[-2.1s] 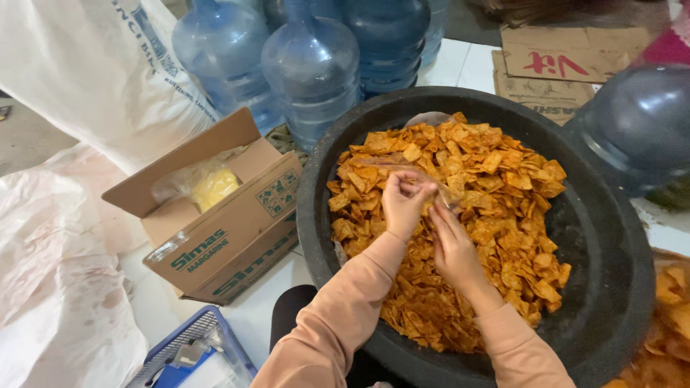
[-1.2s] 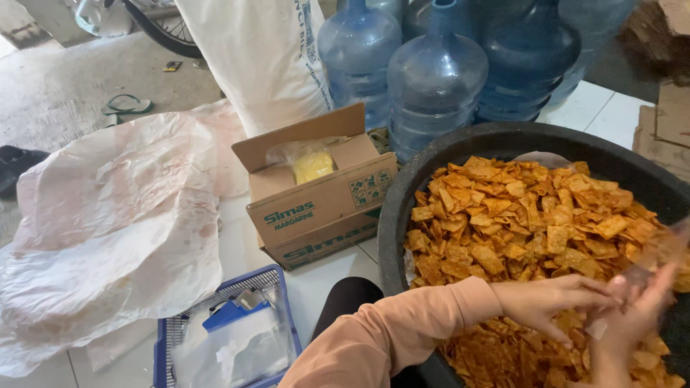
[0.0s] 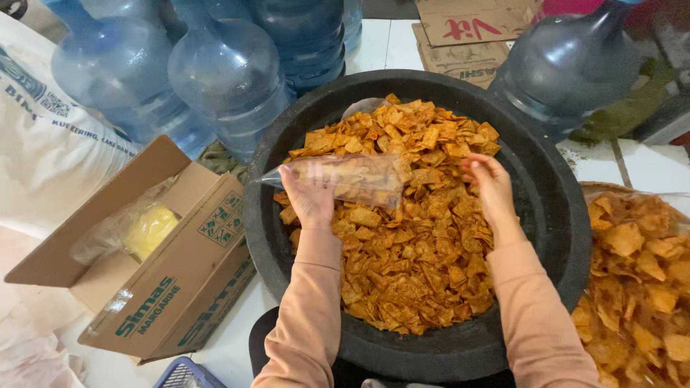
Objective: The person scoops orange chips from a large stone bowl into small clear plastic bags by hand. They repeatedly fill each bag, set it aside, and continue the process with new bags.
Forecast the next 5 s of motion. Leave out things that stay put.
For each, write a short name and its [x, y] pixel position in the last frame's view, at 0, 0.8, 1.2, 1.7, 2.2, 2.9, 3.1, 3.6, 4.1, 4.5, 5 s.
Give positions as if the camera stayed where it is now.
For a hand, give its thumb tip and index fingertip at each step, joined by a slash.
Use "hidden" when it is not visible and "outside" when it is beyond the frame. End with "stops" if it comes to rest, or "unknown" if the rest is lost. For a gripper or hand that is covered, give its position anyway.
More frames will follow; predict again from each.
clear plastic bag: [343, 179] [360, 182] [370, 184] [399, 195] [395, 190] [366, 176] [368, 174] [364, 179] [379, 180] [374, 185] [364, 175]
handful of orange chips: hidden hidden [432, 217] [503, 165] [399, 190] [355, 182] [358, 181] [356, 186] [365, 189] hidden hidden
handful of orange chips: hidden hidden hidden hidden hidden hidden hidden hidden [464, 144] [403, 174] hidden
left hand: [282, 174]/[289, 161] [303, 181]/[316, 179] [309, 184]/[319, 189] [336, 198]/[347, 196] [326, 195]/[358, 180] [302, 190]/[330, 167] [304, 190]/[331, 175] [307, 190]/[334, 172] [312, 193]/[339, 180] [312, 196]/[342, 179] [299, 195]/[332, 169]
right hand: [474, 163]/[468, 157] [417, 232]/[424, 196] [430, 226]/[426, 215] [501, 159]/[510, 144] [497, 156]/[487, 146] [400, 197]/[398, 164] [401, 185]/[407, 160] [421, 179]/[417, 168] [470, 148]/[474, 127] [425, 142]/[421, 134] [415, 200]/[441, 180]

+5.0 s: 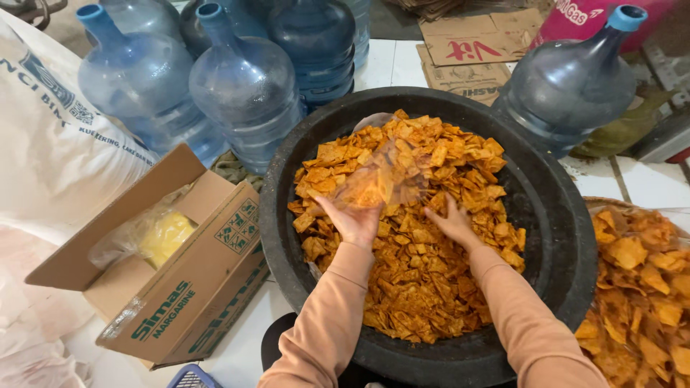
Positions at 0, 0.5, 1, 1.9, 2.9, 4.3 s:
clear plastic bag: [377, 182] [389, 186] [398, 192] [413, 204] [411, 209] [391, 196]
handful of orange chips: hidden hidden [459, 193] [489, 192] hidden hidden
left hand: [315, 198]/[345, 176] [324, 195]/[354, 176] [330, 197]/[363, 180] [343, 205]/[378, 188] [368, 190]/[403, 191] [359, 189]/[378, 181]
right hand: [423, 209]/[447, 191] [433, 215]/[447, 193] [451, 195]/[458, 184] [475, 197]/[475, 176] [432, 231]/[423, 211] [425, 209]/[423, 197]

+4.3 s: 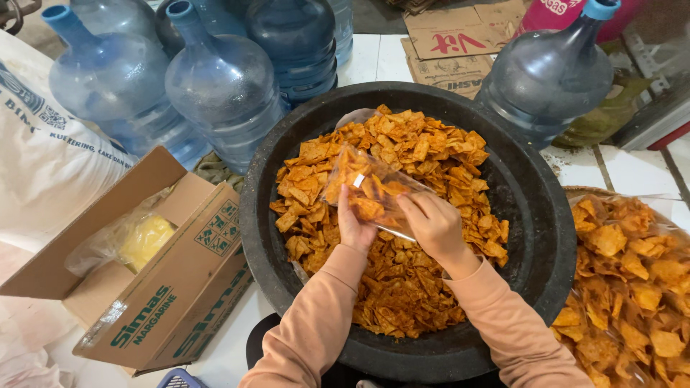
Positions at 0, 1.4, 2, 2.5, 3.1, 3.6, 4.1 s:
clear plastic bag: [374, 193] [347, 180] [349, 180] [351, 180] [363, 184] [376, 188] [376, 192]
left hand: [343, 187]/[362, 178] [311, 187]/[327, 174] [308, 183]/[325, 170] [313, 182]/[332, 170] [320, 188]/[344, 176] [335, 200]/[359, 185] [345, 198]/[368, 184]
right hand: [405, 205]/[403, 194] [425, 184]/[422, 177] [403, 272]/[395, 230] [408, 278]/[388, 246] [434, 194]/[438, 171] [420, 192]/[430, 168] [428, 181]/[444, 176]

